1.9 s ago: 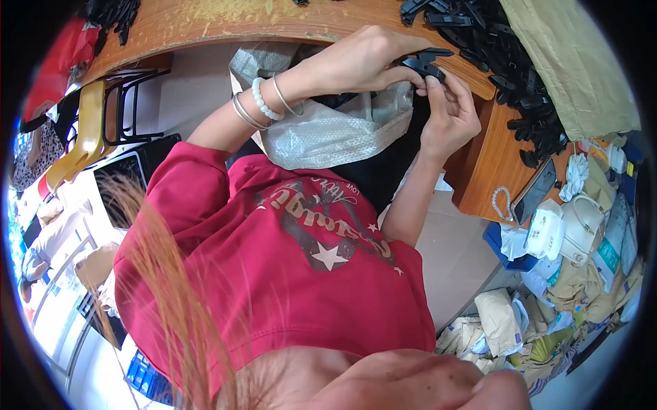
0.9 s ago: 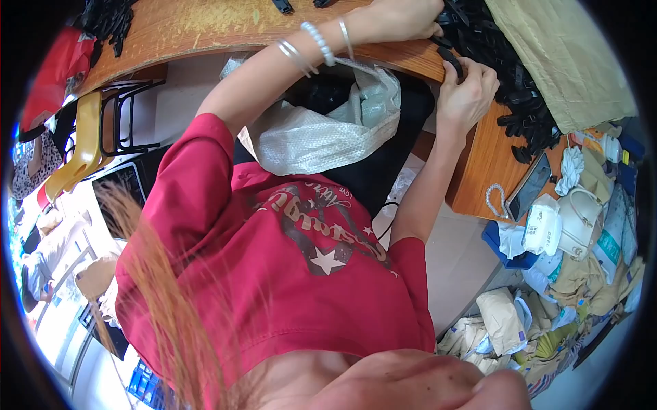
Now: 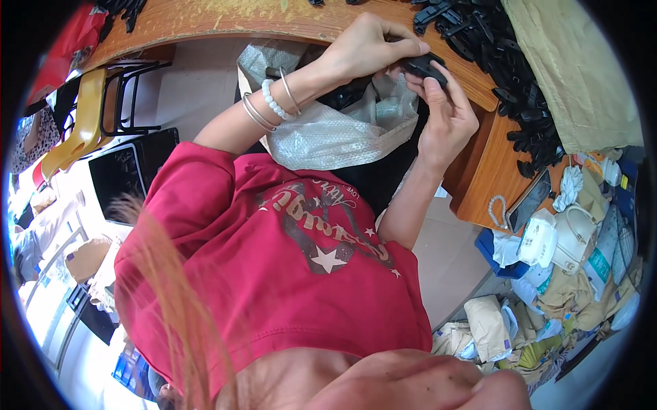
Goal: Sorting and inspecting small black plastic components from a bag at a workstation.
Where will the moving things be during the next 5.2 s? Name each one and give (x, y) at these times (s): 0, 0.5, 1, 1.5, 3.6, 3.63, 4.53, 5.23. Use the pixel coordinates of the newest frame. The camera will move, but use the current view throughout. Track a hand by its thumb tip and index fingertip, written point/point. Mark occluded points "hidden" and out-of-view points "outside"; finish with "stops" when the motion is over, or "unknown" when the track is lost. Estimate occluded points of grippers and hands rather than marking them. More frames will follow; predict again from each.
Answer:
black plastic clip lever: (427, 71) (416, 75) (394, 79) hidden hidden hidden hidden hidden
black plastic clip base: (423, 57) (418, 62) (384, 69) hidden hidden hidden hidden hidden
black plastic clip lever: hidden hidden hidden hidden hidden hidden (465, 64) (412, 84)
black plastic clip base: hidden hidden hidden hidden hidden hidden (398, 27) (412, 69)
left hand: (424, 50)/(417, 59) (406, 83)/(418, 61) (384, 91)/(396, 70) outside (405, 82)/(417, 63) (404, 82)/(416, 62) (381, 22)/(397, 14) (411, 57)/(420, 56)
right hand: (429, 76)/(431, 63) (419, 82)/(433, 72) (395, 90)/(408, 73) (437, 48)/(461, 51) (419, 78)/(440, 64) (420, 77)/(441, 64) (460, 62)/(473, 66) (419, 94)/(428, 79)

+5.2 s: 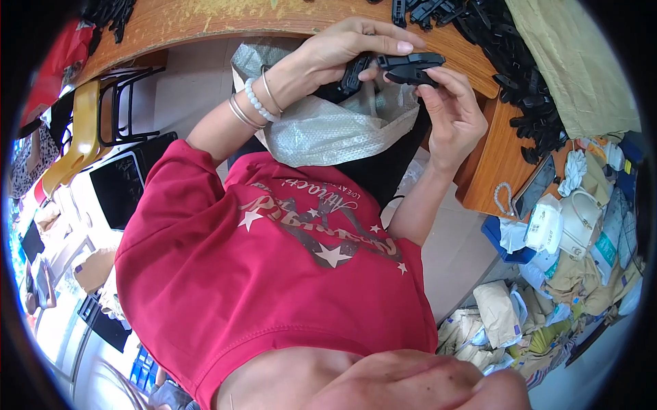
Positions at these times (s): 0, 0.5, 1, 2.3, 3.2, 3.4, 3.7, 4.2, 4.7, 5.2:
black plastic clip lever: hidden hidden hidden (455, 51) (405, 63) (407, 67) (403, 64) hidden hidden hidden
black plastic clip base: hidden hidden hidden (388, 16) (411, 53) (415, 57) (403, 56) hidden hidden hidden
black plastic clip lever: hidden hidden hidden hidden hidden hidden hidden (463, 47) (463, 64) (419, 67)
black plastic clip base: hidden hidden hidden hidden hidden hidden hidden (418, 27) (433, 30) (434, 44)
left hand: (411, 49)/(420, 47) (399, 82)/(418, 48) (386, 88)/(403, 63) (394, 11)/(371, 9) (397, 78)/(407, 51) (394, 77)/(410, 50) (401, 71)/(412, 43) (411, 19)/(422, 10) (427, 34)/(409, 30) (416, 44)/(420, 42)
right hand: (420, 86)/(430, 71) (419, 79)/(433, 66) (407, 80)/(417, 69) (466, 58)/(467, 43) (407, 73)/(420, 55) (412, 69)/(435, 47) (411, 68)/(423, 55) (461, 42)/(472, 43) (471, 68)/(466, 54) (430, 71)/(430, 63)

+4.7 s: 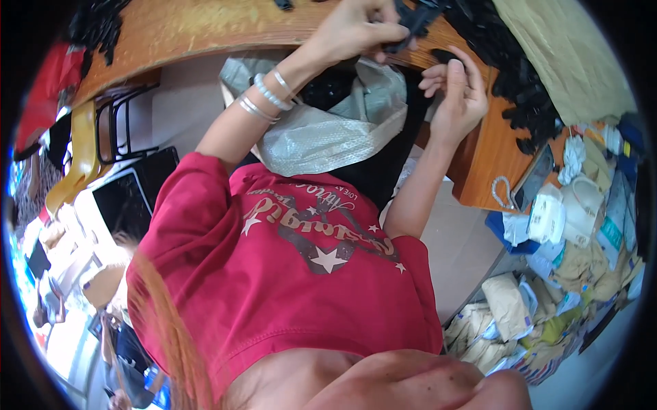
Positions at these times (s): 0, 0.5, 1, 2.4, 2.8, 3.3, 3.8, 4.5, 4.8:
black plastic clip lever: (445, 56) (399, 65) (395, 67) hidden hidden hidden hidden hidden hidden
black plastic clip base: (411, 26) (412, 40) (401, 55) hidden hidden hidden hidden hidden hidden
black plastic clip lever: hidden hidden hidden (427, 71) (414, 68) hidden hidden hidden hidden
black plastic clip base: hidden hidden hidden (412, 39) (423, 57) hidden hidden hidden hidden
black plastic clip lever: hidden hidden hidden hidden hidden (479, 54) (438, 48) (401, 55) (400, 65)
black plastic clip base: hidden hidden hidden hidden hidden hidden (375, 15) (407, 45) (407, 57)
left hand: (405, 30)/(386, 29) (393, 43)/(398, 40) (390, 84)/(391, 58) (403, 38)/(395, 33) (406, 81)/(415, 53) (399, 7)/(390, 13) (380, 22)/(366, 11) (403, 66)/(401, 50) (387, 76)/(399, 45)
right hand: (453, 60)/(448, 46) (410, 68)/(410, 60) (412, 74)/(417, 71) (443, 76)/(445, 59) (424, 72)/(446, 53) (474, 50)/(483, 50) (444, 58)/(451, 48) (416, 68)/(424, 55) (405, 73)/(420, 54)

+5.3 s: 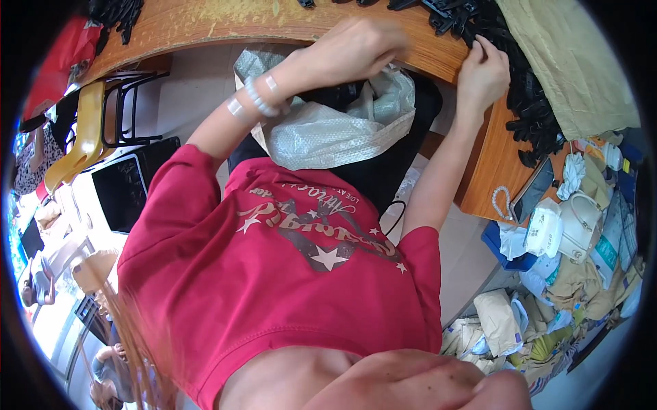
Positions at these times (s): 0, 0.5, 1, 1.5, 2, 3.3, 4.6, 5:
black plastic clip lever: hidden (452, 52) (424, 56) (418, 64) hidden hidden hidden hidden
black plastic clip base: hidden (440, 32) (426, 43) (416, 56) hidden hidden hidden hidden
black plastic clip lever: hidden hidden hidden (437, 42) (435, 47) (369, 67) hidden hidden
black plastic clip lever: hidden hidden hidden hidden hidden hidden (489, 64) (437, 61)
black plastic clip base: hidden hidden hidden hidden hidden hidden (408, 32) (429, 42)
left hand: (403, 57)/(404, 44) (430, 5)/outside (409, 51)/(417, 50) (410, 71)/(422, 46) (399, 5)/outside (366, 78)/(370, 56) (402, 23)/(415, 28) (424, 57)/(421, 53)
right hand: (472, 44)/(475, 37) (441, 50)/(463, 41) (437, 62)/(438, 50) (423, 68)/(435, 54) (436, 52)/(447, 43) (450, 50)/(456, 42) (479, 63)/(484, 49) (430, 67)/(437, 54)

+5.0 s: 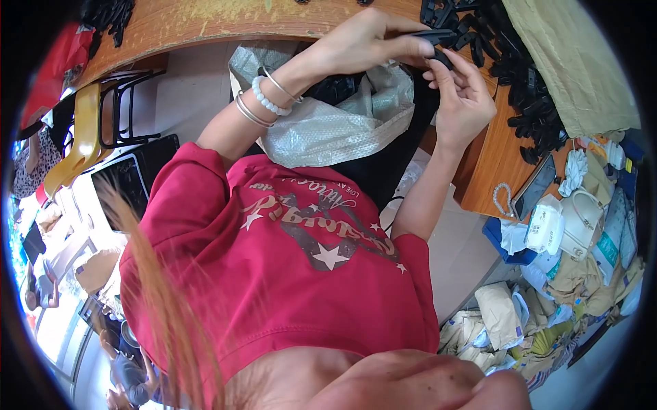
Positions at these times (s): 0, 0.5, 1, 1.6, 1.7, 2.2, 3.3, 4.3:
black plastic clip lever: (439, 56) (419, 52) hidden hidden hidden hidden hidden hidden
black plastic clip base: (431, 37) (413, 43) hidden hidden hidden hidden hidden hidden
black plastic clip lever: hidden hidden (458, 47) (417, 42) (414, 41) (403, 51) hidden hidden
left hand: (425, 52)/(422, 48) (413, 64)/(425, 46) (431, 1)/outside (412, 22)/(416, 19) (407, 16)/(415, 25) (398, 58)/(407, 38) (376, 27)/(384, 16) outside
right hand: (432, 62)/(439, 49) (427, 58)/(434, 48) (464, 51)/(471, 41) (427, 52)/(432, 40) (425, 51)/(430, 39) (414, 59)/(425, 38) (418, 51)/(429, 40) (430, 34)/(442, 27)

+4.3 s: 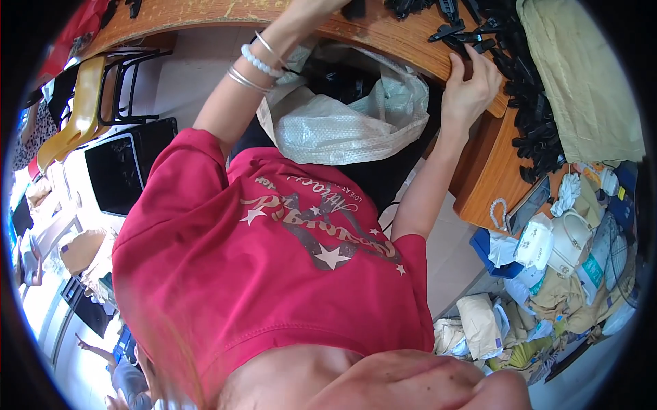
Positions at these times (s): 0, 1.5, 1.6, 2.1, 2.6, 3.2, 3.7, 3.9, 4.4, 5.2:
black plastic clip lever: (457, 47) (428, 67) (421, 70) hidden hidden hidden hidden hidden hidden hidden
black plastic clip lever: hidden hidden hidden (475, 58) (429, 60) (429, 70) hidden hidden hidden hidden
black plastic clip base: hidden hidden hidden hidden (436, 41) (422, 63) hidden hidden hidden hidden
black plastic clip lever: hidden hidden hidden hidden (469, 41) (469, 41) (465, 44) (465, 58) (427, 60) (436, 71)
black plastic clip base: hidden hidden hidden hidden hidden hidden hidden (420, 25) (429, 47) (438, 63)
left hand: outside (419, 78)/(436, 55) (414, 81)/(426, 59) (412, 18)/(410, 6) (427, 34)/(422, 46) (417, 74)/(432, 56) (447, 12)/(412, 22) (434, 14)/(399, 7) (429, 38)/(437, 40) (428, 77)/(441, 55)
right hand: (454, 53)/(465, 49) (425, 76)/(444, 55) (430, 77)/(450, 60) (474, 62)/(483, 53) (442, 69)/(450, 55) (428, 74)/(438, 57) (465, 45)/(477, 41) (458, 55)/(473, 52) (436, 69)/(441, 54) (432, 74)/(455, 54)

